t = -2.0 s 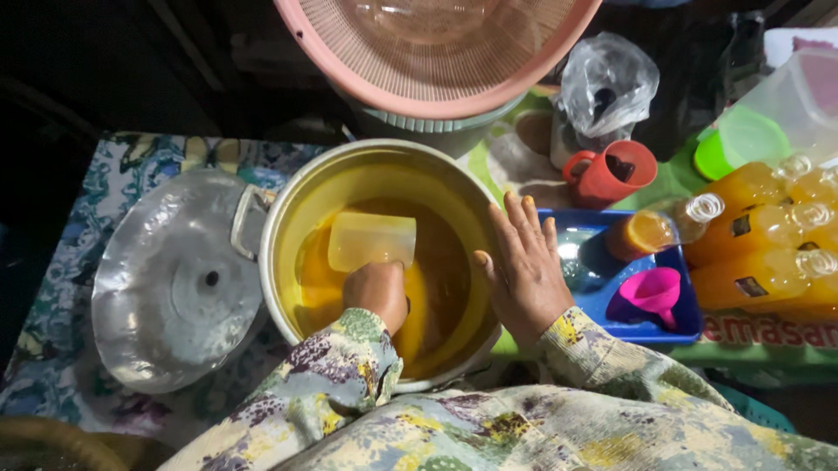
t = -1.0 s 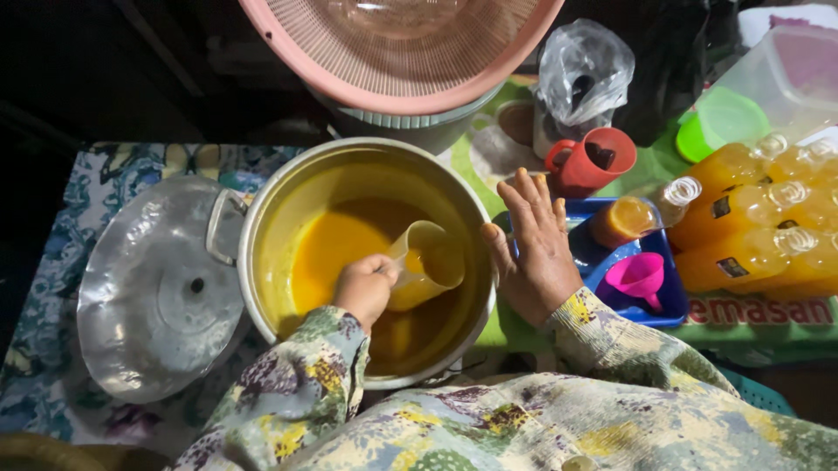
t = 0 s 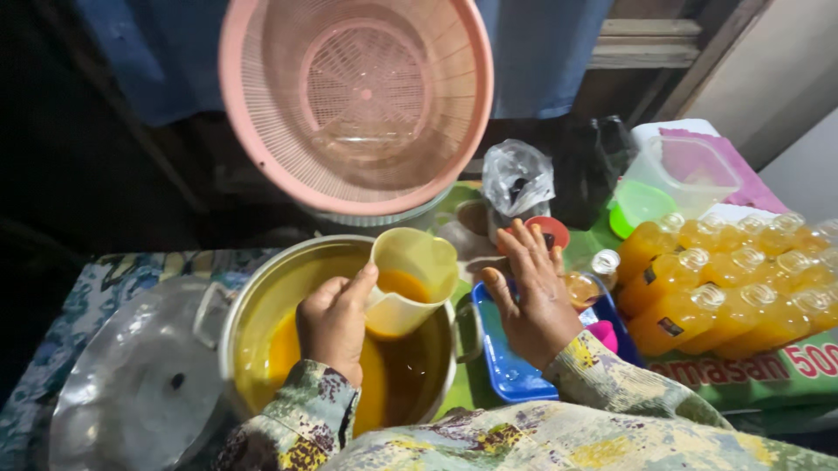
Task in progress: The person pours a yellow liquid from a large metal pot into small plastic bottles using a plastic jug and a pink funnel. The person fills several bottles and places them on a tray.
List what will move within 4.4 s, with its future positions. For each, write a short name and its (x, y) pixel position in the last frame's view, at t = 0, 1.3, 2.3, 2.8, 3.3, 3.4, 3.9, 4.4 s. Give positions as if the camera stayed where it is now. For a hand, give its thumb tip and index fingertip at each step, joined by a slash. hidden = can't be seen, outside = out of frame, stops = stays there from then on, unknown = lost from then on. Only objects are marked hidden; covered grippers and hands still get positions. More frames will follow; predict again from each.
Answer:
translucent plastic measuring jug: (409, 283) (583, 285) (596, 271) (596, 270) (597, 268) (598, 268) (600, 265) (604, 262)
left hand: (369, 268)/(373, 294) (571, 253)/(546, 274) (592, 233)/(568, 244) (596, 232)/(569, 242) (599, 231)/(572, 239) (599, 230)/(573, 238) (604, 228)/(578, 234) (608, 226)/(582, 230)
right hand: (488, 276)/(504, 233) (660, 277)/(671, 232) (681, 265)/(700, 216) (687, 263)/(707, 213) stops

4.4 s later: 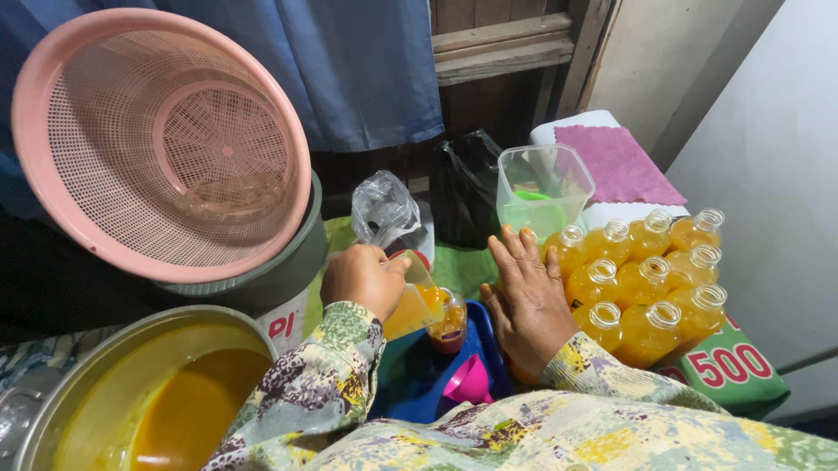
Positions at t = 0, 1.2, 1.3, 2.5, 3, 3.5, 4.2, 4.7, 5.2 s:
translucent plastic measuring jug: (410, 298) (409, 298) (409, 298) (413, 298) (417, 299) (420, 302) (422, 304) stops
left hand: (406, 261)/(389, 268) (407, 260)/(389, 265) (408, 260)/(389, 266) (414, 260)/(396, 263) (417, 258)/(399, 261) (422, 258)/(401, 263) (426, 259)/(403, 263) stops

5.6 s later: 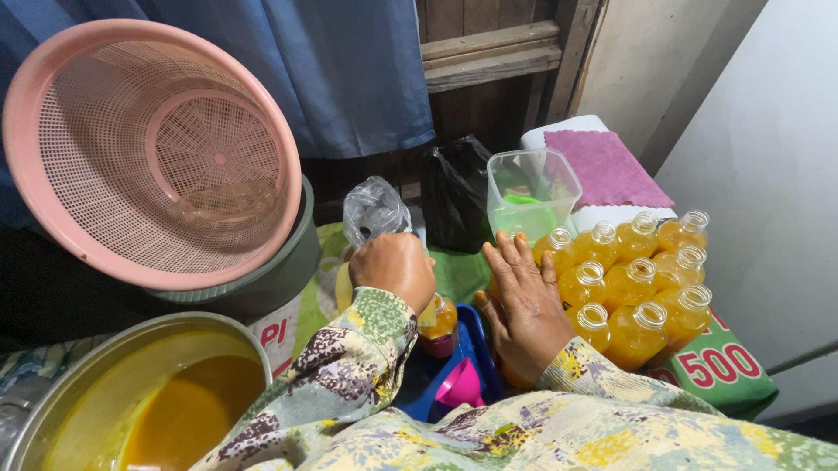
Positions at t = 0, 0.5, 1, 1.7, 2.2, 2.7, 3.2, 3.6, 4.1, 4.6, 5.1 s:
translucent plastic measuring jug: (346, 285) (348, 279) (360, 277) (397, 304) (286, 324) (164, 386) (166, 386) (189, 383) (242, 407) (248, 413) (264, 341)
left hand: (431, 260)/(413, 262) (433, 260)/(419, 262) (436, 265)/(430, 263) (388, 271)/(367, 284) (244, 325)/(251, 339) (144, 400)/(143, 410) (208, 407)/(207, 404) (223, 409)/(226, 406) (255, 431)/(263, 425) (223, 419)/(230, 429) (237, 341)/(235, 361)

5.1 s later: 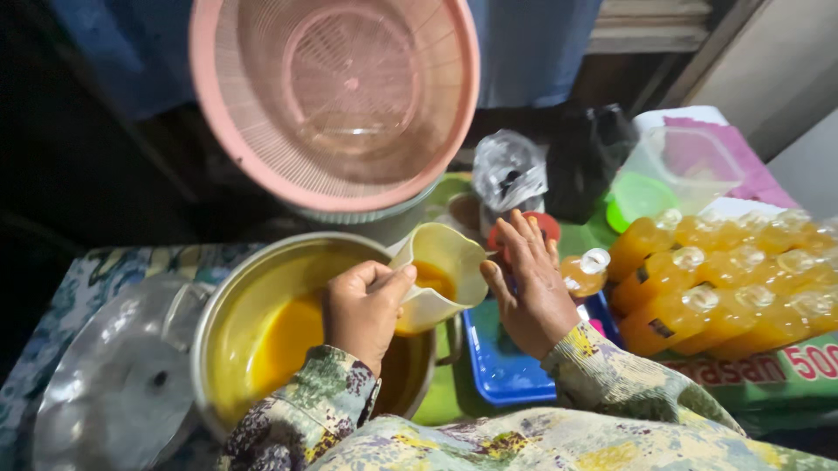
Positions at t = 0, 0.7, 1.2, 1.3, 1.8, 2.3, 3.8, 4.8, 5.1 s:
translucent plastic measuring jug: (435, 275) (580, 279) (581, 285) (582, 287) (590, 282) (593, 283) (593, 281) stops
left hand: (409, 271)/(405, 290) (558, 261)/(551, 279) (568, 260)/(551, 275) (572, 260)/(554, 274) (584, 255)/(564, 263) (589, 255)/(569, 260) (591, 251)/(572, 251) stops
right hand: (485, 267)/(502, 222) (644, 268)/(665, 218) (653, 273)/(670, 221) stops

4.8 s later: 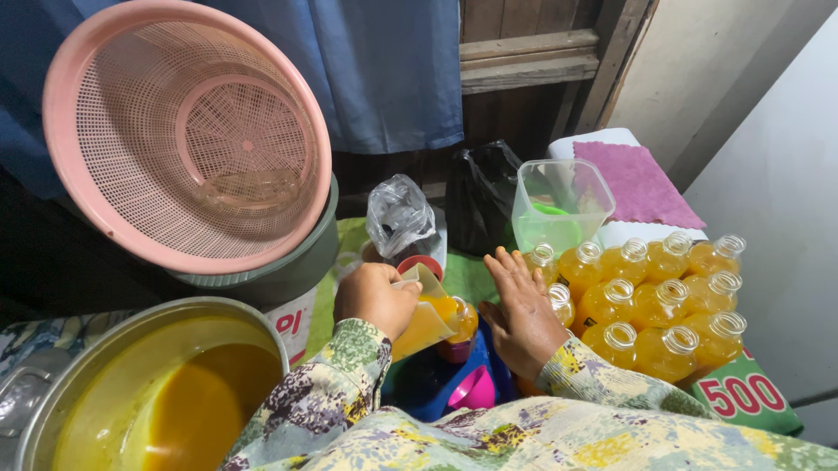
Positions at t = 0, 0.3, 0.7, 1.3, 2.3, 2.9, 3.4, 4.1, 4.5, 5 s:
translucent plastic measuring jug: (424, 315) (423, 315) (423, 315) (424, 316) (423, 315) (404, 312) (390, 342) (381, 367) (431, 341) (431, 341)
small plastic bottle of yellow liquid: (460, 327) (460, 327) (460, 327) (460, 327) (460, 327) (460, 327) (460, 327) (460, 327) (435, 331) (444, 322)
left hand: (417, 285)/(404, 289) (417, 284)/(404, 288) (417, 285)/(405, 287) (420, 286)/(405, 290) (418, 285)/(404, 286) (382, 284)/(377, 306) (352, 329)/(356, 351) (346, 369)/(355, 382) (386, 358)/(366, 338) (441, 343)/(432, 301)

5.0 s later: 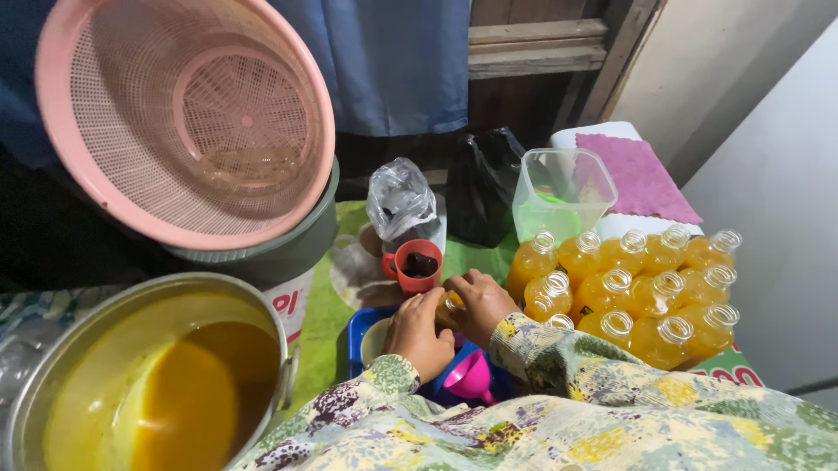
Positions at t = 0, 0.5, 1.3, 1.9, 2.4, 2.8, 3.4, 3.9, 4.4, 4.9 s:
small plastic bottle of yellow liquid: (449, 310) (471, 307) (603, 282) outside outside outside outside (775, 274) (758, 273) (775, 270)
left hand: (447, 331)/(439, 289) (454, 331)/(454, 270) (627, 344)/(601, 244) outside outside outside (795, 271)/(796, 238) (798, 275)/(800, 243) (802, 277)/(801, 246) (823, 260)/(809, 235)
right hand: (451, 315)/(446, 285) (476, 291)/(481, 264) (580, 280)/(630, 220) outside outside outside outside (807, 260)/(814, 242) (783, 263)/(791, 243) (804, 251)/(819, 221)

